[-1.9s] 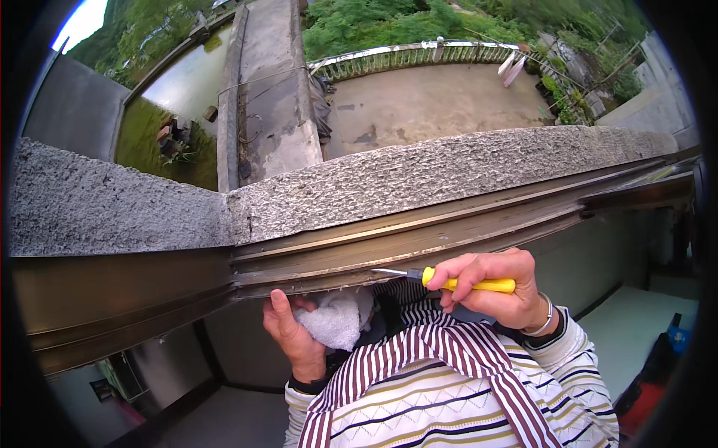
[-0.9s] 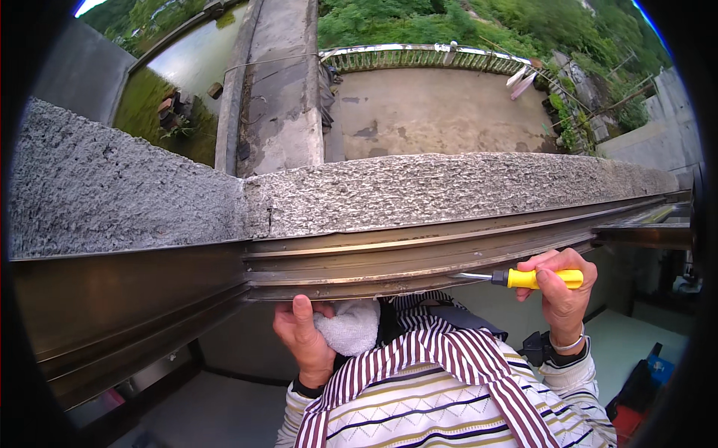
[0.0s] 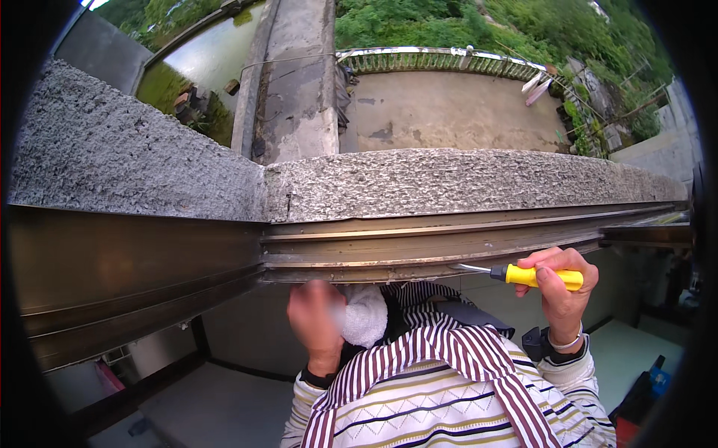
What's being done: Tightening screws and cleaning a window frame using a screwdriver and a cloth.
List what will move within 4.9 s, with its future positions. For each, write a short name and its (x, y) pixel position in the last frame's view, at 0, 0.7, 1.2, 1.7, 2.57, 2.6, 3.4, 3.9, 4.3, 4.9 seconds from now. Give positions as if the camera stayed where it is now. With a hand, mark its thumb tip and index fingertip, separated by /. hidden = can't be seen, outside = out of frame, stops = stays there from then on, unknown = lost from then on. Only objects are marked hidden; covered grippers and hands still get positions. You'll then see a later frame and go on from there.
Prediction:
yellow-handled screwdriver: (521, 276) (526, 272) (518, 277) (445, 285) (467, 282) (467, 283) (514, 267) (457, 277) (465, 275) (612, 263)
white cloth: (362, 316) (323, 343) hidden hidden hidden hidden hidden hidden hidden hidden
left hand: (314, 282)/(321, 277) (304, 321)/(308, 335) (339, 320)/(336, 324) (339, 314)/(335, 319) (339, 317)/(337, 321) (339, 318)/(337, 321) (344, 319)/(340, 324) (341, 319)/(338, 324) (339, 320)/(334, 324) (345, 303)/(340, 306)
right hand: (540, 269)/(540, 267) (550, 264)/(544, 260) (548, 260)/(544, 266) (459, 287)/(462, 278) (487, 280)/(491, 275) (483, 282)/(488, 276) (542, 253)/(538, 259) (477, 270)/(478, 266) (490, 272)/(493, 266) (637, 258)/(627, 263)

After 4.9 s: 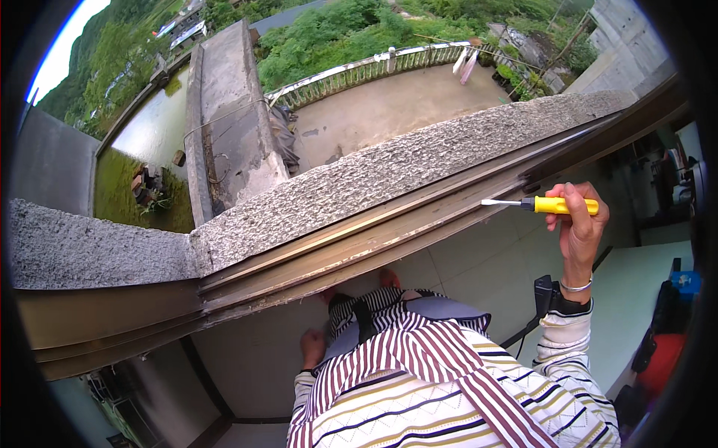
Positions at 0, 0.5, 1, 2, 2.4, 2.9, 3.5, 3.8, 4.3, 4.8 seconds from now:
yellow-handled screwdriver: (543, 205) (567, 219) (562, 211) (492, 230) (433, 252) (372, 273) (479, 233) (466, 243) (417, 267) (316, 293)
left hand: (321, 331)/(318, 336) (319, 326)/(314, 329) (313, 315)/(308, 318) (312, 319)/(308, 321) (318, 325)/(314, 329) (320, 338)/(318, 342) (322, 343)/(322, 347) (321, 350)/(321, 353) (304, 347)/(300, 350) (290, 344)/(284, 349)
right hand: (573, 187)/(565, 197) (592, 217)/(586, 214) (579, 202)/(574, 207) (511, 207)/(509, 220) (446, 236)/(455, 244) (389, 268)/(399, 256) (504, 204)/(506, 214) (485, 235)/(492, 226) (437, 283)/(426, 255) (336, 306)/(324, 283)

